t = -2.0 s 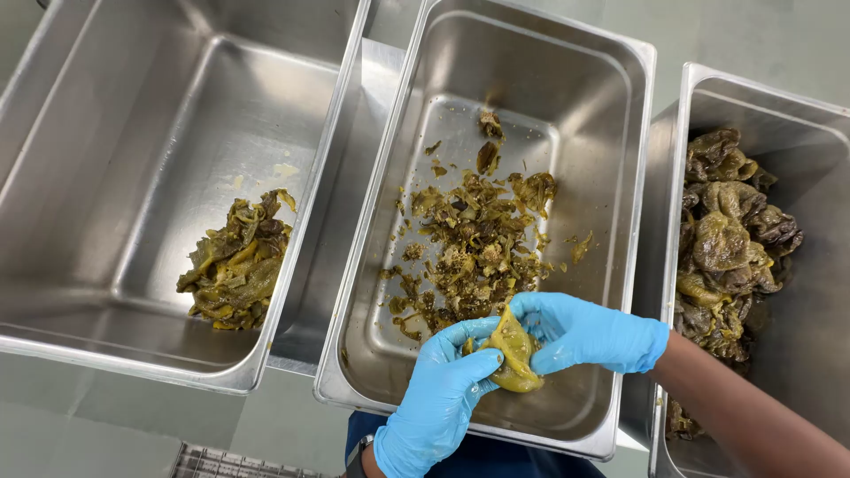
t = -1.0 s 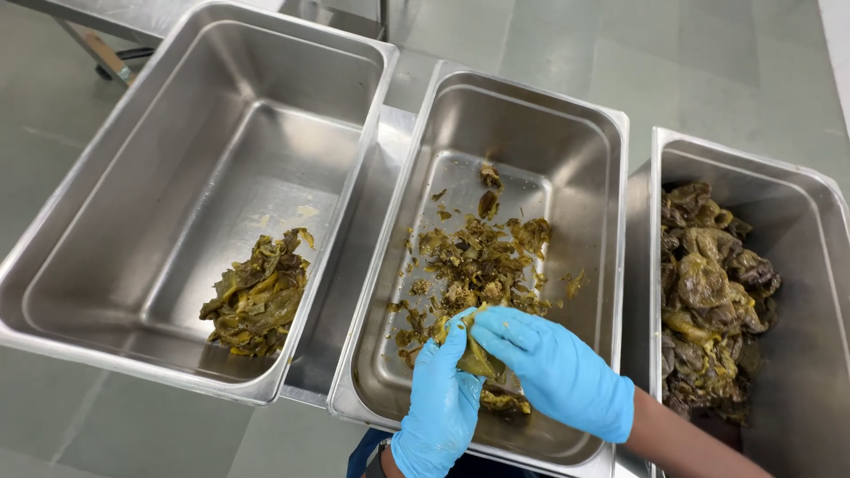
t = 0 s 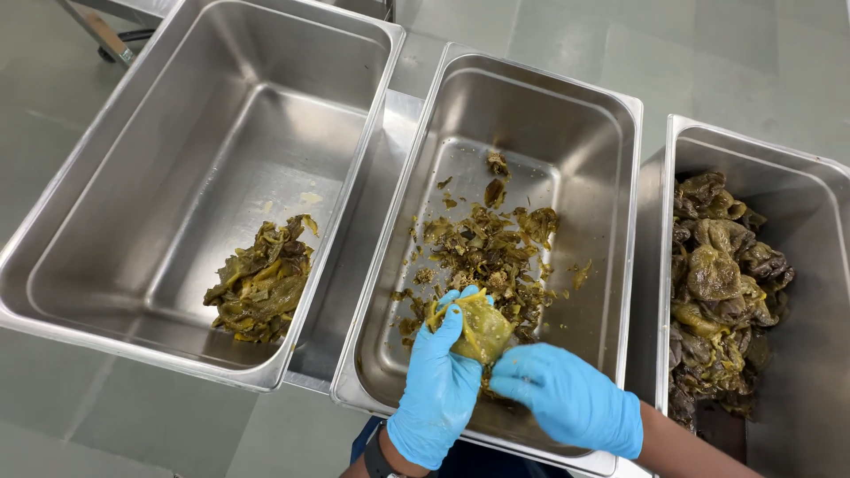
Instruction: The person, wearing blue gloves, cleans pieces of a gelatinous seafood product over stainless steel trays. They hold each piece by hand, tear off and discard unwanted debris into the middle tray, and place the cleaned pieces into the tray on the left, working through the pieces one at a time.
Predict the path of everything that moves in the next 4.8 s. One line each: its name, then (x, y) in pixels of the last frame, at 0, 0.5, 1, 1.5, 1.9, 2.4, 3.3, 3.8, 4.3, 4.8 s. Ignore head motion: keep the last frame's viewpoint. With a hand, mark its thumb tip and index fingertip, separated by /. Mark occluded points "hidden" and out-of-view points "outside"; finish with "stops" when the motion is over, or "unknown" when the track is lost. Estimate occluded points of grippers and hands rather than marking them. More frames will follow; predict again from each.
yellow-green gelatinous seafood piece: (479, 328) (482, 316) (491, 328) (499, 335) (499, 336) (495, 319) (514, 323) stops
left hand: (451, 312)/(459, 293) (446, 305)/(473, 290) (435, 304)/(477, 288) (447, 312)/(491, 298) (460, 310)/(496, 289) (454, 326)/(492, 323) (449, 347)/(507, 333) (517, 395)/(509, 362) (527, 409)/(524, 361) (523, 412)/(522, 381)
right hand: (524, 396)/(496, 381) (525, 375)/(492, 351) (544, 367)/(532, 351) (526, 339)/(516, 300) (521, 335)/(523, 314) (529, 345)/(514, 337) (517, 394)/(516, 370) (541, 368)/(534, 336) (525, 370)/(523, 357) (519, 379)/(518, 361)

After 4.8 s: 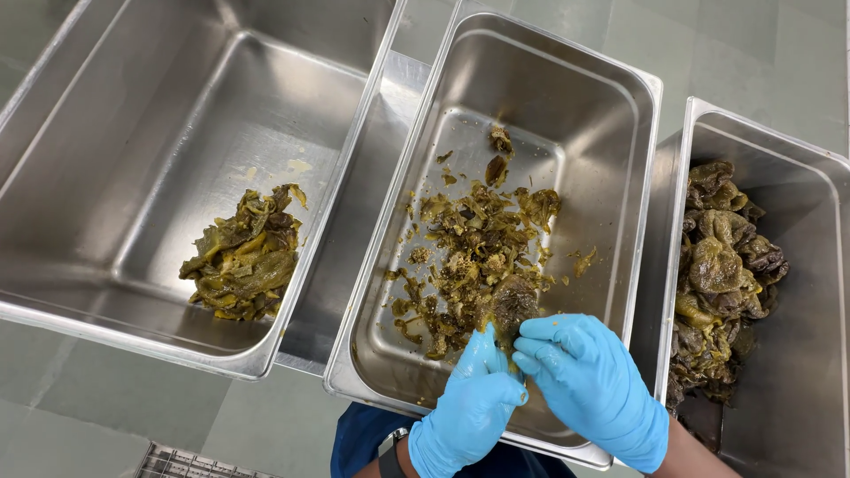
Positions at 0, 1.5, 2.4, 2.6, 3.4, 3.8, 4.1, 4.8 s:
left hand: (519, 396)/(520, 365) (511, 350)/(514, 312) (512, 351)/(488, 304) (513, 351)/(503, 307) (521, 348)/(504, 309) (510, 341)/(507, 310) (517, 343)/(501, 307) (518, 342)/(507, 308)
right hand: (520, 364)/(522, 346) (521, 351)/(518, 332) (527, 357)/(530, 338) (535, 345)/(541, 327) (542, 350)/(528, 328) (535, 353)/(531, 309) (535, 339)/(531, 319) (534, 341)/(538, 320)

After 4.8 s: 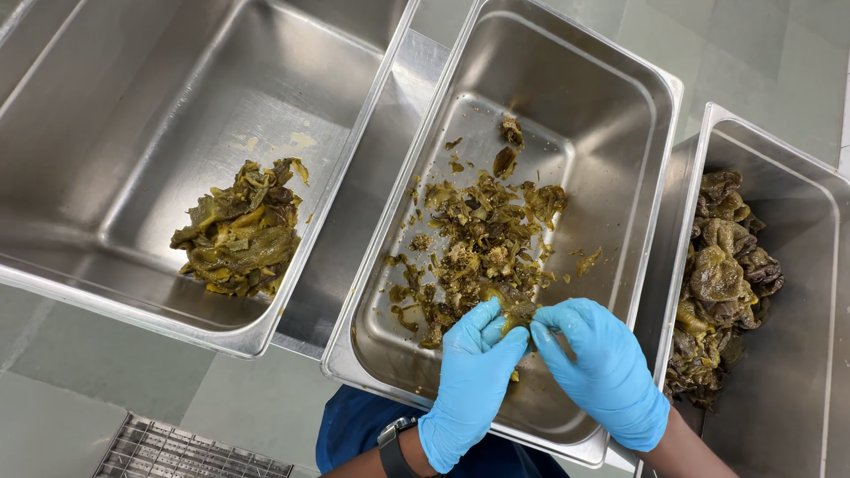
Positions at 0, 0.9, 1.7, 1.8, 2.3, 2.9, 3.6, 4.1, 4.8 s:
left hand: (519, 334)/(509, 300) (527, 338)/(532, 315) (529, 336)/(533, 312) (528, 335)/(530, 312) (517, 331)/(508, 299) (499, 325)/(491, 290) (504, 319)/(500, 287) (497, 323)/(491, 283) (489, 351)/(481, 296)
right hand: (535, 334)/(541, 314) (537, 332)/(532, 300) (554, 310)/(542, 298) (548, 320)/(538, 299) (548, 324)/(546, 304) (574, 315)/(569, 295) (557, 322)/(555, 298) (564, 314)/(561, 290) (571, 298)/(567, 277)

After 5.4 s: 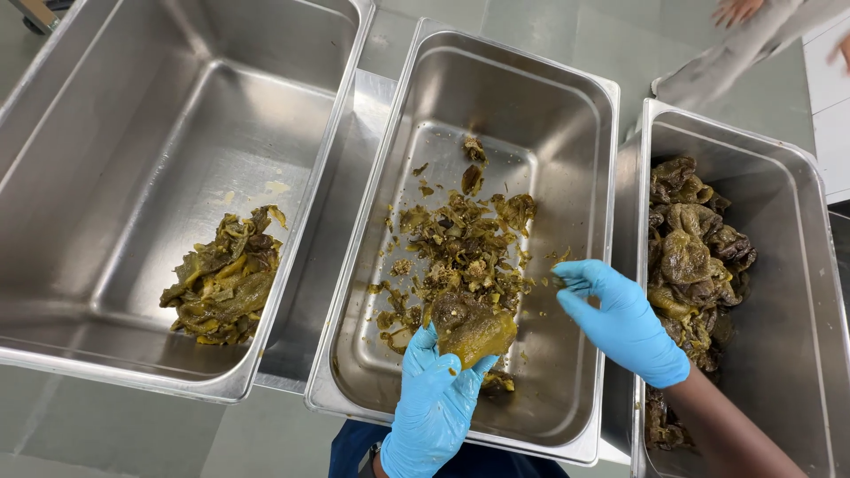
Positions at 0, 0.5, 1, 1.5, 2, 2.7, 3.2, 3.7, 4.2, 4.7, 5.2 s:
yellow-green gelatinous seafood piece: (471, 328) (479, 328) (476, 329) (475, 330) (474, 330) (490, 321) (503, 330) (504, 320) (500, 322) (501, 331) (493, 344)
left hand: (449, 366)/(442, 317) (448, 350)/(451, 307) (448, 353)/(448, 308) (443, 349)/(442, 310) (471, 367)/(453, 316) (468, 341)/(460, 295) (488, 355)/(489, 305) (476, 350)/(471, 314) (487, 356)/(478, 320) (500, 355)/(498, 330) (479, 358)/(477, 333)
right hand: (561, 298)/(557, 271) (534, 348)/(523, 317) (520, 354)/(526, 340) (532, 370)/(542, 347) (512, 355)/(520, 336) (537, 336)/(546, 330) (535, 346)/(535, 316) (531, 344)/(541, 317) (525, 348)/(536, 328) (526, 334)/(535, 320) (535, 313)/(522, 304)

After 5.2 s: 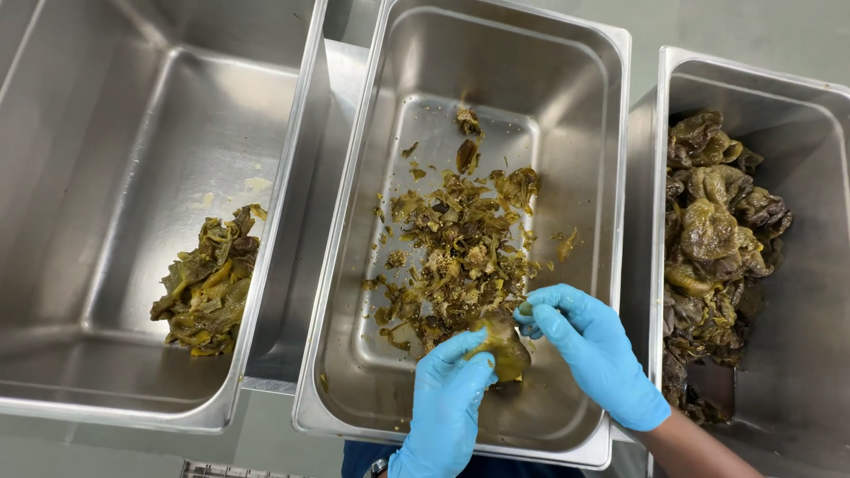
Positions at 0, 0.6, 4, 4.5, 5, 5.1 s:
yellow-green gelatinous seafood piece: (498, 348) (485, 333) hidden hidden (477, 358) (480, 354)
right hand: (542, 314)/(528, 303) (518, 334)/(520, 319) (531, 311)/(530, 279) (505, 317)/(521, 308) (485, 325)/(460, 314) (491, 331)/(466, 313)

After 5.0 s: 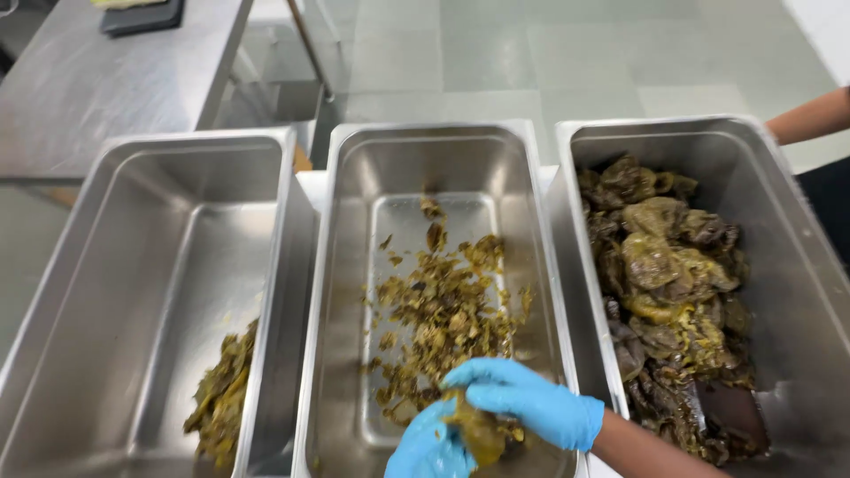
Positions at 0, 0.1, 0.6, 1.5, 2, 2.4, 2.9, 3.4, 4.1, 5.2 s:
yellow-green gelatinous seafood piece: (478, 425) (479, 420) (461, 395) (448, 416) (456, 411) (454, 409) (454, 414) (459, 414) (450, 413) (465, 408)
left hand: (432, 425)/(461, 400) (431, 424)/(453, 397) (403, 399)/(425, 370) (454, 428)/(446, 377) (458, 432)/(447, 379) (450, 430)/(445, 383) (444, 416)/(447, 383) (444, 414)/(449, 385) (438, 404)/(443, 387) (463, 421)/(451, 385)
right hand: (476, 390)/(456, 383) (480, 395)/(459, 381) (465, 404)/(444, 368) (455, 417)/(449, 390) (471, 387)/(468, 376) (475, 405)/(467, 373) (475, 409)/(467, 390) (479, 391)/(478, 386) (474, 413)/(469, 395) (483, 384)/(475, 375)

